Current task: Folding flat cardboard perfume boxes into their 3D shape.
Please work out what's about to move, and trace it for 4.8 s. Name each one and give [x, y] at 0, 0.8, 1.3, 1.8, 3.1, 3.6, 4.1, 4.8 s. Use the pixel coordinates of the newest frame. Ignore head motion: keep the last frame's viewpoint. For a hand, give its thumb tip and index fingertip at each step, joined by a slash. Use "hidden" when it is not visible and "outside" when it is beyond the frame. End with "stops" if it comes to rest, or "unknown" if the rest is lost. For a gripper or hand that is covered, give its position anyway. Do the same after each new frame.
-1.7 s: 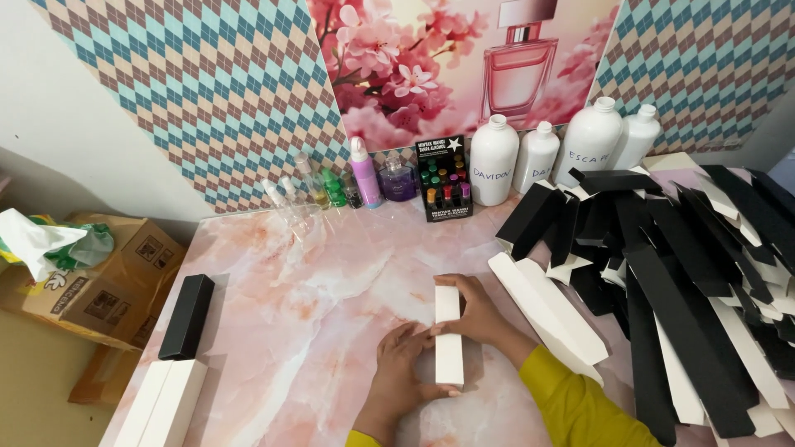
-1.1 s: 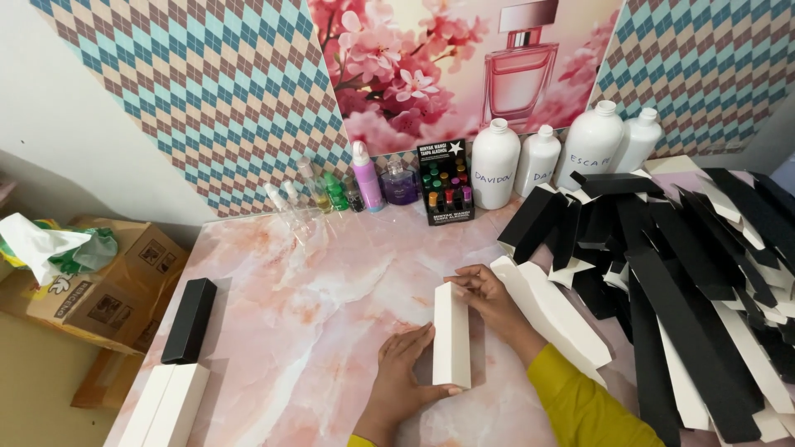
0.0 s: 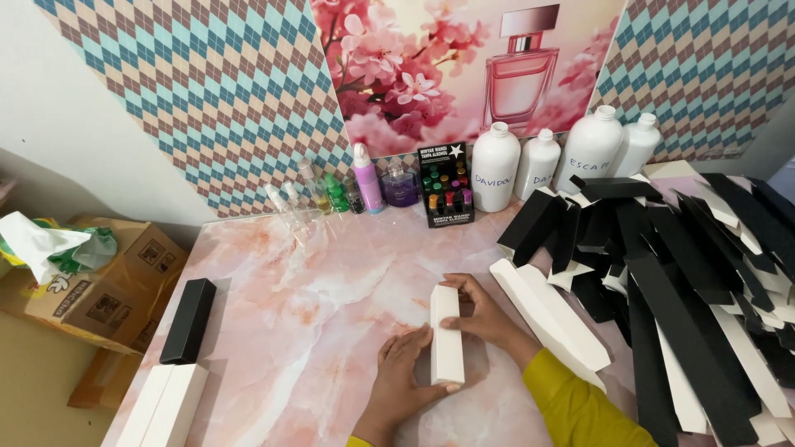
white cardboard perfume box: [446, 335] [445, 335] [325, 399] [203, 438] [211, 381] stops
white cardboard perfume box with flaps: [551, 320] [551, 320] [551, 320] [551, 320] [551, 320] [551, 320] [554, 313] [460, 353]
left hand: [455, 389]/[430, 333] [454, 402]/[434, 360] outside/[312, 434] outside [313, 433]/[293, 401] [484, 421]/[502, 407] [518, 422]/[537, 378] [469, 353]/[435, 310]
right hand: [442, 323]/[444, 278] [448, 302]/[448, 287] [364, 391]/[351, 364] [251, 428]/[231, 393] [327, 427]/[333, 428] [528, 418]/[528, 425] [560, 388]/[557, 365] outside/[468, 430]

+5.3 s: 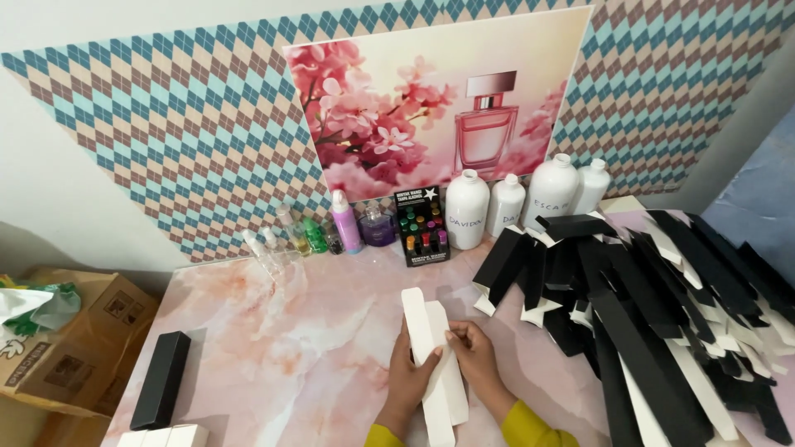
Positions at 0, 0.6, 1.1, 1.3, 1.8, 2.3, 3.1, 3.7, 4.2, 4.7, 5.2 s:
white cardboard perfume box with flaps: [436, 366] [429, 364] [435, 362] [434, 363] [438, 368] [411, 343] [403, 339] [417, 357] [420, 361] [430, 367] [433, 373]
left hand: [440, 348]/[412, 311] [419, 342]/[434, 341] [444, 362]/[441, 342] [445, 365]/[443, 345] [450, 371]/[447, 353] [421, 340]/[411, 333] [410, 335]/[396, 321] [410, 336]/[395, 319] [406, 336]/[422, 318] [437, 357]/[432, 337] [441, 362]/[437, 344]
right hand: [448, 333]/[446, 326] [432, 346]/[435, 324] [446, 333]/[459, 348] [450, 329]/[461, 346] [461, 323]/[467, 341] [431, 347]/[447, 359] [420, 368]/[426, 354] [427, 358]/[433, 356] [430, 350]/[441, 329] [449, 327]/[458, 343] [456, 323]/[467, 340]

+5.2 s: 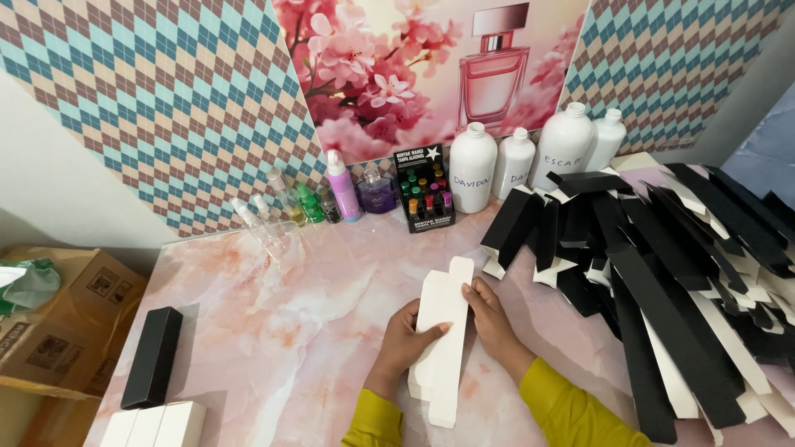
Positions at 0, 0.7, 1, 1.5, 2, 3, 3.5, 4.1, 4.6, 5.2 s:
white cardboard perfume box with flaps: [440, 339] [412, 309] [406, 303] [409, 302] [424, 311] [433, 335] [439, 341] [436, 308] [430, 287] [422, 304]
left hand: [449, 325]/[444, 308] [412, 297]/[403, 288] [402, 294]/[394, 289] [406, 295]/[395, 286] [412, 298]/[415, 278] [429, 311]/[429, 306] [445, 325]/[442, 313] [438, 315]/[437, 310] [433, 309]/[432, 308] [425, 302]/[401, 268]
right hand: [463, 285]/[475, 302] [431, 318]/[453, 329] [430, 321]/[455, 328] [432, 319]/[434, 311] [429, 324]/[432, 299] [443, 303]/[462, 313] [459, 288]/[469, 307] [450, 295]/[459, 312] [447, 299]/[459, 314] [439, 305]/[441, 295]

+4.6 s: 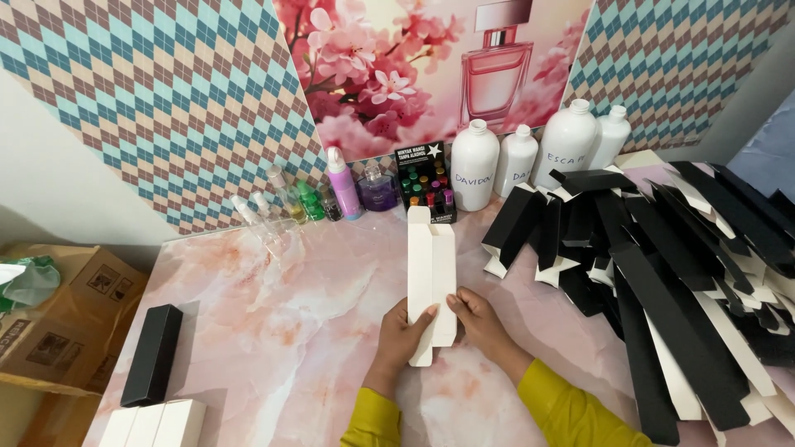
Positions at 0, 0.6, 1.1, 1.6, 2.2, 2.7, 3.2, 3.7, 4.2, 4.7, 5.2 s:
white cardboard perfume box with flaps: [431, 286] [423, 302] [431, 302] [416, 304] [422, 326] [428, 338] [437, 332] [424, 303] [421, 304] [433, 312] [440, 338]
left hand: [434, 308]/[433, 306] [426, 301]/[402, 266] [431, 307]/[408, 272] [422, 300]/[412, 291] [428, 298]/[402, 278] [427, 307]/[430, 288] [447, 324]/[441, 310] [426, 299]/[420, 296] [419, 298]/[412, 293] [428, 302]/[404, 274] [436, 317]/[419, 275]
right hand: [448, 297]/[461, 312] [440, 304]/[442, 294] [435, 309]/[432, 295] [436, 311]/[446, 326] [440, 305]/[443, 322] [438, 304]/[445, 278] [451, 291]/[455, 294] [438, 310]/[446, 319] [443, 304]/[444, 313] [455, 286]/[446, 274] [443, 306]/[440, 279]

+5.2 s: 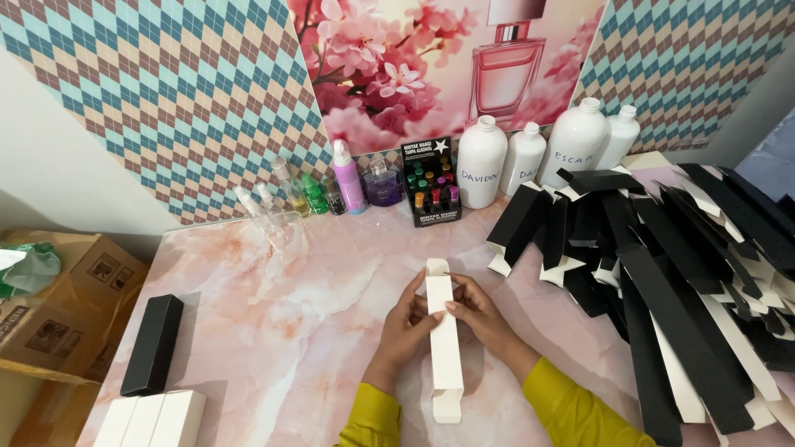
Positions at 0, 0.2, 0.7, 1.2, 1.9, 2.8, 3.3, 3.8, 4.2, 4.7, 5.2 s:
white cardboard perfume box with flaps: [443, 335] [445, 345] [450, 359] [447, 362] [438, 360] [436, 350] stops
left hand: [440, 314]/[424, 271] [443, 320]/[439, 288] [443, 314]/[439, 316] [444, 318]/[444, 297] [438, 316]/[442, 292] [427, 298]/[432, 306] [448, 320]/[436, 311] [445, 314]/[430, 304] stops
right hand: [448, 303]/[444, 276] [448, 308]/[449, 292] [446, 307]/[455, 314] [459, 289]/[454, 308] [452, 296]/[464, 305] [454, 294]/[458, 301] [454, 298]/[471, 280] [450, 291]/[447, 297] [452, 290]/[450, 300] [453, 289]/[449, 296] [446, 298]/[449, 301]

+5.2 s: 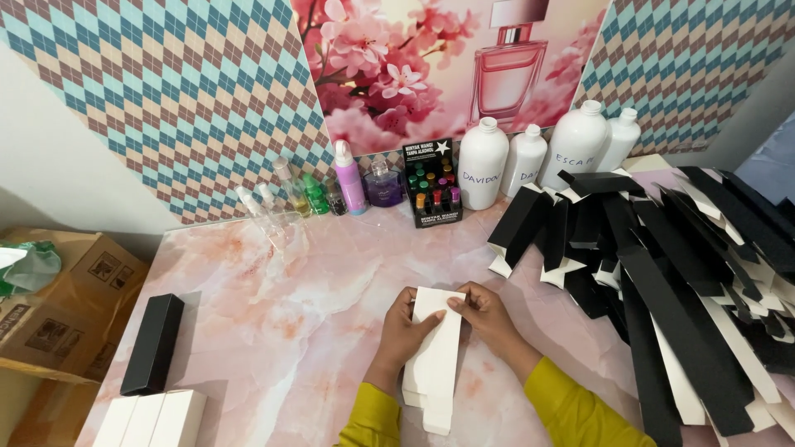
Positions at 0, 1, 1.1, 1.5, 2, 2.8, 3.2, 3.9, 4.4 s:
white cardboard perfume box with flaps: [434, 349] [399, 284] [388, 287] [450, 344] [450, 342] [450, 345] [453, 349] [450, 355] [456, 348]
left hand: [444, 312]/[427, 302] [383, 278]/[386, 268] [375, 280]/[378, 273] [444, 321]/[435, 293] [445, 321]/[418, 269] [432, 305]/[418, 275] [440, 306]/[433, 297] [439, 308]/[436, 293] [443, 307]/[444, 317]
right hand: [447, 299]/[450, 302] [432, 333]/[441, 320] [436, 328]/[443, 320] [453, 300]/[454, 287] [452, 295]/[455, 302] [451, 298]/[449, 300] [450, 299]/[449, 299] [445, 302]/[443, 303] [455, 294]/[458, 304]

